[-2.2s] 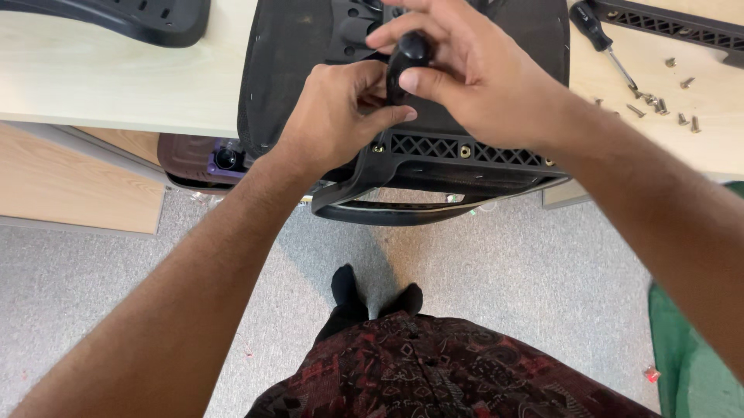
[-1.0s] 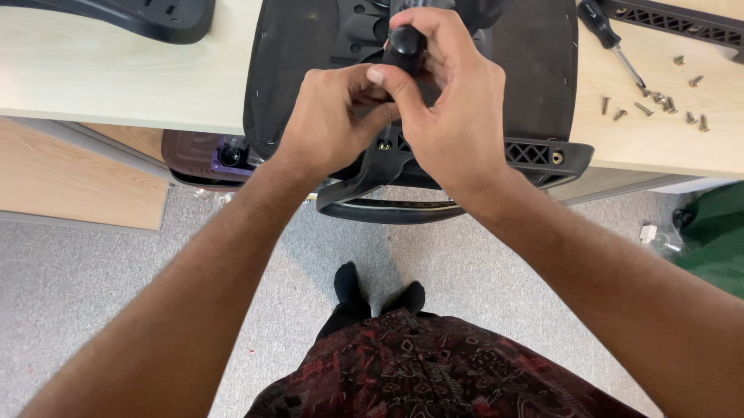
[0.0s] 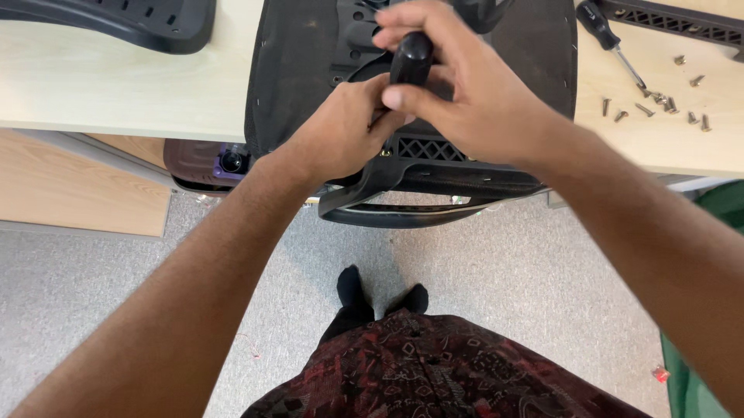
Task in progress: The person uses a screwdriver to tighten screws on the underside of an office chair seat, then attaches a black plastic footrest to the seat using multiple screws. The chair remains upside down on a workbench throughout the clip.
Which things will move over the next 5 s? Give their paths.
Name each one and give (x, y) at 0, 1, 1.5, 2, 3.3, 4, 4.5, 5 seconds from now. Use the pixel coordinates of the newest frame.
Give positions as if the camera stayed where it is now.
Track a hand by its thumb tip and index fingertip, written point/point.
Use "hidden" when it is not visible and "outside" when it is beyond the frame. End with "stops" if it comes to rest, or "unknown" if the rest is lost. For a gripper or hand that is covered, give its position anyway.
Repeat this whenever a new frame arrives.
large black-handled screwdriver: (402, 84) (406, 84) (407, 79) (404, 83) (432, 103) (509, 157) (454, 162) (392, 150)
black plastic lattice footrest: (451, 158) (451, 158) (451, 158) (451, 158) (451, 158) (429, 178) (424, 177) (410, 171)
brass screw: (385, 152) (384, 149) (384, 148) hidden hidden (350, 163) (350, 163) hidden
brass screw: (621, 116) (621, 116) (621, 116) (621, 116) (621, 116) (621, 116) (594, 131) hidden
left hand: (409, 114)/(398, 113) (416, 122)/(398, 96) (408, 110)/(398, 96) (416, 112)/(395, 112) (437, 140)/(432, 128) (525, 177)/(506, 155) (470, 201)/(448, 162) (412, 195)/(385, 152)
right hand: (394, 87)/(393, 33) (409, 78)/(385, 42) (399, 73)/(403, 36) (403, 78)/(400, 38) (425, 106)/(433, 57) (551, 172)/(540, 158) (601, 128)/(609, 126) (597, 124)/(608, 119)

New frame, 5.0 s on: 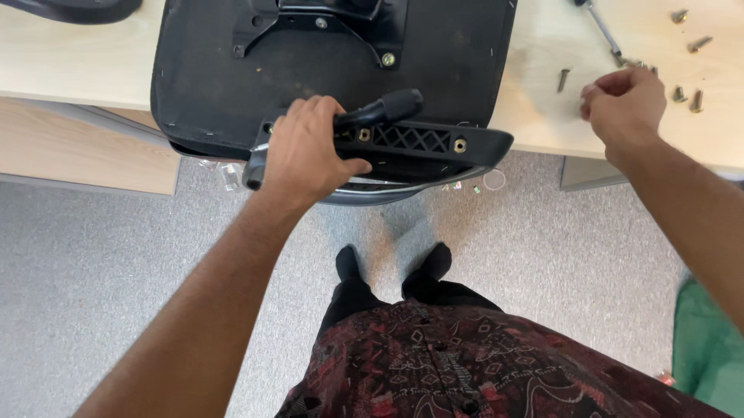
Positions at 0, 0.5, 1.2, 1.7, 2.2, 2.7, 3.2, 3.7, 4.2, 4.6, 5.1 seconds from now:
large black-handled screwdriver: (344, 121) (317, 110) (318, 96) (319, 100) (320, 103) (323, 105) (322, 104) (332, 109) (329, 107) (326, 111) (325, 114)
black plastic lattice footrest: (366, 144) (353, 142) (353, 135) (354, 137) (360, 138) (361, 141) (361, 141) (338, 152) (337, 151) (335, 148) (331, 150)
left hand: (368, 169)/(338, 124) (336, 160)/(313, 105) (344, 153)/(319, 100) (346, 153)/(320, 104) (349, 151)/(319, 113) (348, 151)/(321, 115) (346, 153)/(321, 113) (351, 162)/(330, 118) (352, 158)/(326, 118) (349, 161)/(324, 123) (347, 165)/(322, 125)
right hand: (590, 92)/(603, 86) (461, 171)/(481, 104) (459, 169)/(481, 120) (464, 173)/(491, 134) (480, 177)/(485, 112) (479, 174)/(486, 123) (474, 174)/(483, 129) (409, 120)/(400, 110) (370, 151)/(378, 135) (375, 151)/(382, 135) (375, 165)/(378, 140)

